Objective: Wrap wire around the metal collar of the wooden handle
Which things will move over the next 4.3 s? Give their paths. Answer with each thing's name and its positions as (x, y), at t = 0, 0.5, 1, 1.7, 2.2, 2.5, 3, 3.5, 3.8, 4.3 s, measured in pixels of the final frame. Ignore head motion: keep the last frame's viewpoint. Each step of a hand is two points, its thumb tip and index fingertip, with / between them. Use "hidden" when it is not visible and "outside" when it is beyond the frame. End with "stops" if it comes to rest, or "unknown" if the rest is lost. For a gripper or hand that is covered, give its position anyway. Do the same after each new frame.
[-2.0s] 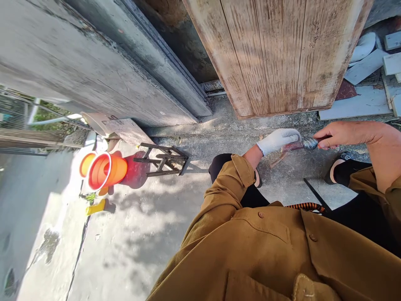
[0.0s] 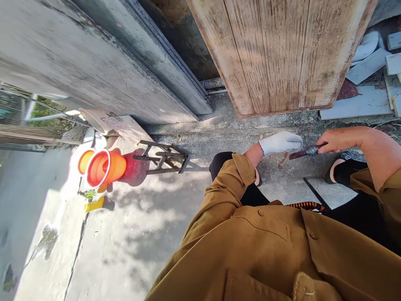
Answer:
wooden handle with metal collar: (315, 149) (324, 110) (313, 152) (324, 111) (316, 148) (326, 117) (319, 129) (312, 143) (329, 103) (314, 151)
thin metal wire coil with brown tie: (296, 150) (301, 143) (296, 149) (302, 148) (296, 148) (299, 139) (300, 149) (296, 145) (300, 143) (296, 144)
left hand: (303, 146)/(299, 149) (311, 137)/(302, 143) (304, 144)/(301, 146) (313, 147)/(304, 151) (304, 141)/(299, 145) (308, 132)/(301, 139) (311, 145)/(302, 150) (306, 138)/(302, 140) (312, 135)/(302, 143) (305, 139)/(299, 143)
right hand: (314, 154)/(326, 153) (316, 117)/(326, 124) (312, 158)/(320, 157) (321, 118)/(328, 123) (317, 153)/(328, 153) (319, 124)/(326, 130) (318, 133)/(327, 136) (313, 149)/(319, 148) (323, 109)/(331, 117) (315, 159)/(326, 156)

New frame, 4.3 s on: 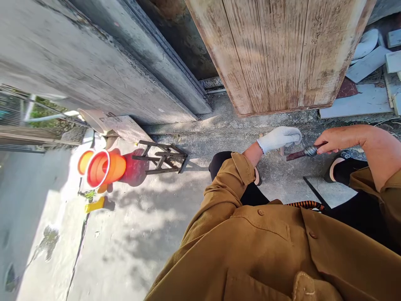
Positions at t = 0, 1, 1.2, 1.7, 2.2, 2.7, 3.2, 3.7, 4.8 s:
wooden handle with metal collar: (314, 150) (314, 148) (328, 110) (317, 123) (322, 138) (316, 122) (311, 150) (326, 106) (320, 113)
left hand: (304, 138)/(299, 142) (302, 140)/(299, 143) (306, 130)/(300, 137) (304, 141)/(300, 147) (307, 137)/(300, 139) (311, 145)/(301, 149) (304, 138)/(299, 141) stops
right hand: (314, 158)/(326, 155) (316, 154)/(324, 154) (320, 120)/(330, 125) (315, 127)/(324, 131) (320, 145)/(327, 146) (317, 127)/(325, 130) (313, 157)/(316, 157) (321, 113)/(328, 120) (314, 119)/(325, 123)

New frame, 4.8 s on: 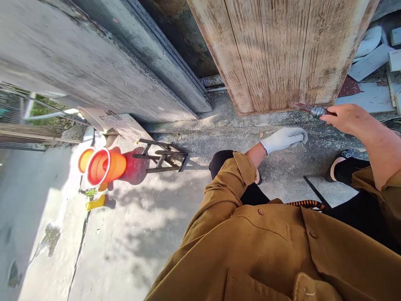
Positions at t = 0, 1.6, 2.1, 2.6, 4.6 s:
wooden handle with metal collar: (321, 112) hidden (321, 118) (313, 143) (329, 143)
thin metal wire coil with brown tie: (303, 140) (301, 140) (303, 143) (297, 137) (301, 151)
left hand: (307, 136)/(305, 143) (306, 134)/(302, 138) (311, 141)/(304, 146) (303, 131)/(299, 136) (306, 146)/(305, 151)

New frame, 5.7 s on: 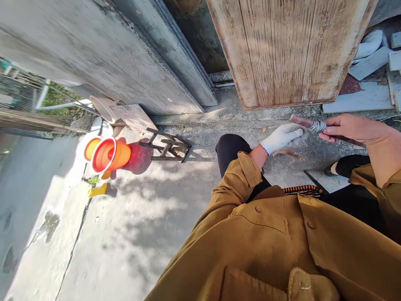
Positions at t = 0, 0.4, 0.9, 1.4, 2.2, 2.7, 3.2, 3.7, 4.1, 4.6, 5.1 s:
wooden handle with metal collar: (321, 127) (322, 118) (316, 145) (327, 110) (329, 109) (318, 137) (328, 109) (317, 135) (321, 132) (318, 125) (321, 122)
left hand: (307, 132)/(307, 137) (306, 141)/(306, 146) (305, 137)/(306, 140) (304, 139)/(307, 142) (303, 132)/(305, 136) (302, 143)/(303, 146) (305, 130)/(305, 136) (307, 142)/(307, 146) (303, 129)/(303, 134) (306, 139)/(306, 143) (305, 126)/(303, 132)
right hand: (319, 133)/(326, 138) (317, 123)/(326, 129) (315, 150)/(326, 149) (318, 117)/(328, 123) (320, 113)/(327, 119) (311, 145)/(326, 144) (321, 113)/(327, 118) (315, 139)/(323, 140) (317, 140)/(326, 141) (315, 130)/(325, 133) (315, 130)/(324, 134)

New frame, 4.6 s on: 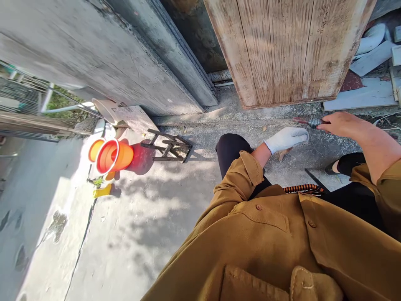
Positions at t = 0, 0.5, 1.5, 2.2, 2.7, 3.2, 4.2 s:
wooden handle with metal collar: (318, 123) (320, 120) (327, 116) (319, 125) (336, 100) (319, 139) (319, 144)
thin metal wire coil with brown tie: (303, 141) (299, 132) (300, 131) (298, 136) (302, 139) (299, 142) (298, 138)
left hand: (306, 137)/(306, 141) (304, 124)/(303, 130) (306, 124)/(303, 131) (300, 131)/(301, 135) (305, 131)/(304, 138) (302, 137)/(303, 141) (300, 130)/(299, 135)
right hand: (315, 128)/(325, 131) (314, 129)/(323, 132) (323, 123)/(328, 126) (314, 133)/(325, 134) (324, 105)/(333, 113) (314, 147)/(330, 143) (316, 152)/(330, 150)

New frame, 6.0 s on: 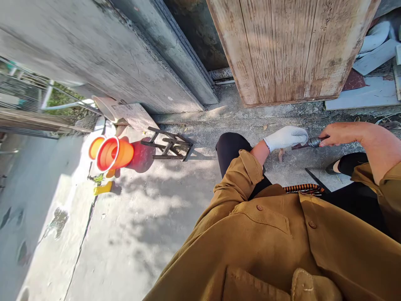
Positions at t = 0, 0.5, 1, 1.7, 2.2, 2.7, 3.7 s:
wooden handle with metal collar: (317, 141) (330, 104) (321, 140) (325, 111) (317, 146) (317, 127) hidden
left hand: (308, 139)/(305, 143) (315, 129)/(306, 137) (308, 136)/(305, 141) (307, 130)/(304, 136) (307, 137)/(306, 139) (306, 137)/(304, 141) (304, 139)/(303, 143)
right hand: (315, 148)/(325, 145) (321, 107)/(331, 116) (317, 145)/(331, 143) (320, 118)/(328, 123) (317, 151)/(328, 149) (315, 133)/(326, 133) unknown

